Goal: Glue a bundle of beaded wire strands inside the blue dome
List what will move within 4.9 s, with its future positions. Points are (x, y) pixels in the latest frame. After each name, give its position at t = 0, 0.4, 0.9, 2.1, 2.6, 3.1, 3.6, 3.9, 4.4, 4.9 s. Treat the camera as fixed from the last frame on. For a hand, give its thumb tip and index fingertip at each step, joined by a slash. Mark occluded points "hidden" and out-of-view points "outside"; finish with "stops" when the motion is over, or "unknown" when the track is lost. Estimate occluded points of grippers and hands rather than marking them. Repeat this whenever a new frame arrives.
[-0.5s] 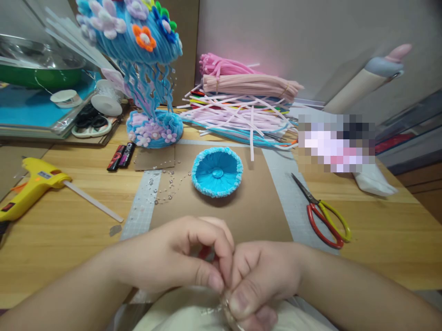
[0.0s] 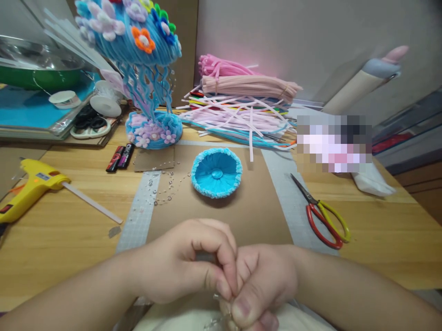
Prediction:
bundle of thin beaded silver wire: (227, 312) (238, 288) (235, 282) (225, 242) (221, 256) (219, 245) (219, 249) (219, 249) (223, 232) (222, 228)
left hand: (245, 295)/(230, 303) (234, 278)/(232, 267) (235, 261)/(232, 271) (225, 229)/(215, 239) (225, 236)/(217, 238) (208, 231)/(212, 239) (218, 231)/(217, 240) (217, 231)/(216, 239) (210, 223)/(216, 226) (203, 224)/(217, 229)
right hand: (239, 318)/(262, 330) (243, 291)/(268, 326) (245, 275)/(258, 309) (227, 241)/(233, 268) (226, 252)/(232, 283) (225, 241)/(229, 270) (221, 244)/(229, 276) (221, 239)/(228, 269) (229, 231)/(224, 256) (227, 235)/(222, 256)

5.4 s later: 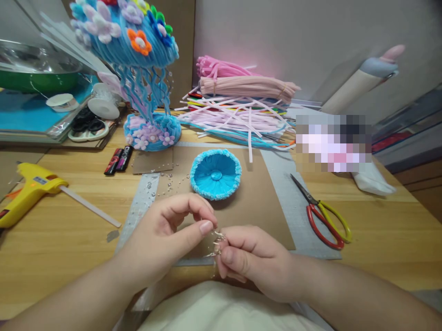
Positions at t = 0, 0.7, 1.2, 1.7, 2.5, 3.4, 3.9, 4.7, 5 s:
bundle of thin beaded silver wire: (218, 244) (218, 246) (218, 247) (223, 218) (220, 220) (220, 226) (222, 227) (223, 224) (224, 220)
left hand: (211, 221)/(212, 226) (217, 226)/(217, 232) (216, 225)/(223, 226) (229, 226)/(219, 225) (214, 221)/(212, 235) (215, 225)/(220, 234) (217, 222)/(220, 234) (220, 226)/(222, 226) (210, 225)/(223, 227)
right hand: (221, 249)/(229, 279) (222, 246)/(228, 275) (221, 242)/(227, 272) (225, 219)/(227, 245) (222, 215)/(219, 244) (222, 221)/(234, 248) (224, 222)/(226, 254) (225, 231)/(230, 258) (224, 226)/(229, 253)

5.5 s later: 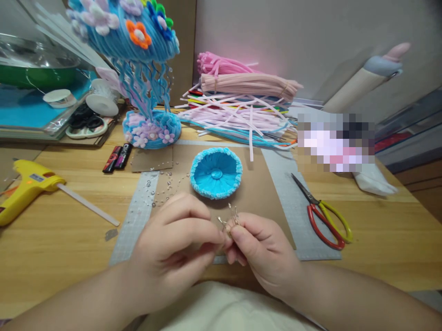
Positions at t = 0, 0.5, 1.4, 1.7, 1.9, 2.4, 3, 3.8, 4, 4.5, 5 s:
bundle of thin beaded silver wire: (229, 222) (228, 228) (227, 229) (227, 226) (227, 224) (231, 226) (223, 222) (218, 223) (220, 237) (221, 237) (225, 251)
left hand: (210, 243)/(229, 246) (212, 244)/(224, 245) (216, 246)/(224, 248) (218, 249)/(237, 252) (217, 245)/(233, 244) (228, 231)/(224, 236) (223, 222)/(215, 226) (222, 223)/(215, 225) (221, 231)/(219, 235) (218, 236)/(223, 239) (222, 242)/(219, 249)
right hand: (229, 226)/(229, 256) (233, 227)/(223, 254) (230, 229)/(230, 266) (230, 231)/(235, 266) (229, 229)/(236, 265) (233, 227)/(231, 254) (224, 222)/(225, 249) (221, 225)/(226, 252) (224, 234)/(236, 261) (224, 231)/(238, 262) (231, 247)/(243, 281)

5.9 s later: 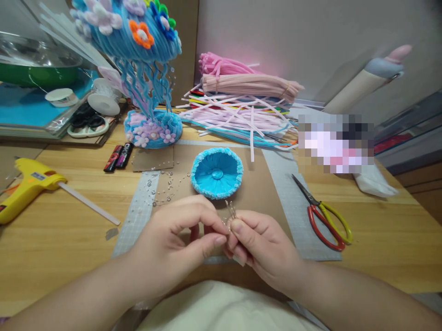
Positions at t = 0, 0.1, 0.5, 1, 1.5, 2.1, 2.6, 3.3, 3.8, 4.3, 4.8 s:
bundle of thin beaded silver wire: (230, 219) (230, 219) (223, 230) (223, 237) (225, 235) (229, 249) (226, 224) (225, 226) (219, 230) stops
left hand: (224, 234)/(227, 241) (223, 231)/(227, 239) (224, 228)/(221, 221) (225, 237)/(213, 239) (225, 235)/(223, 233) (220, 246)/(227, 256) (223, 222)/(218, 217) (227, 224)/(215, 233) (225, 225)/(216, 227) (227, 227)/(215, 231) (237, 257)/(234, 215)
right hand: (230, 219)/(235, 252) (229, 220)/(233, 251) (227, 226)/(229, 257) (228, 235)/(230, 271) (228, 233)/(238, 265) (232, 246)/(247, 278) (228, 226)/(228, 255) (224, 231)/(230, 258) (221, 233)/(225, 262) (220, 231)/(220, 260) (221, 229)/(230, 256)

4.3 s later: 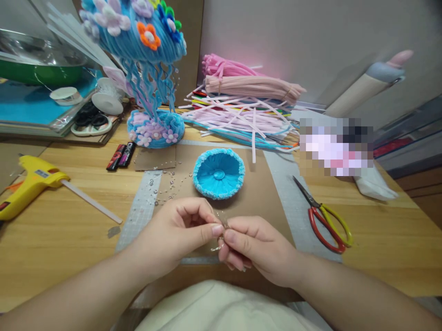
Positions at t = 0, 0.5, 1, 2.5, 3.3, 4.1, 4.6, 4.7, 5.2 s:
bundle of thin beaded silver wire: (220, 233) (219, 231) (224, 240) (223, 228) (231, 204) (237, 207) (237, 209) (237, 210) (234, 216)
left hand: (230, 226)/(218, 231) (239, 257)/(237, 215) (233, 252)/(236, 239) (229, 228)/(224, 230) (219, 227)/(236, 196) (212, 224)/(236, 208) (205, 227)/(237, 223) (202, 226)/(235, 218) (203, 221)/(232, 211)
right hand: (223, 231)/(222, 259) (224, 228)/(232, 256) (230, 238)/(235, 262) (222, 223)/(221, 246) (231, 205)/(234, 224) (236, 205)/(239, 227) (237, 205)/(241, 225) (238, 206)/(242, 227) (235, 211)/(241, 234)

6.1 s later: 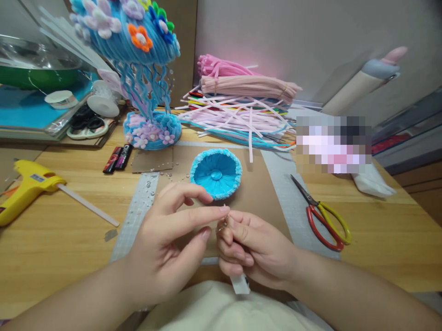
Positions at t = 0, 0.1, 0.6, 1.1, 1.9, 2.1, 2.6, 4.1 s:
bundle of thin beaded silver wire: (224, 222) (224, 222) (221, 226) (220, 228) (225, 235) (226, 231) (225, 230) (220, 223)
left hand: (199, 226)/(230, 214) (200, 227)/(230, 214) (199, 236)/(240, 223) (193, 232)/(226, 217) (194, 233)/(231, 215) (198, 231)/(230, 202) (232, 255)/(237, 209) (225, 232)/(224, 202)
right hand: (223, 219)/(230, 241) (222, 218)/(229, 242) (220, 221)/(229, 245) (219, 227)/(226, 249) (227, 230)/(235, 257) (229, 226)/(236, 251) (230, 230)/(229, 250) (220, 220)/(226, 239)

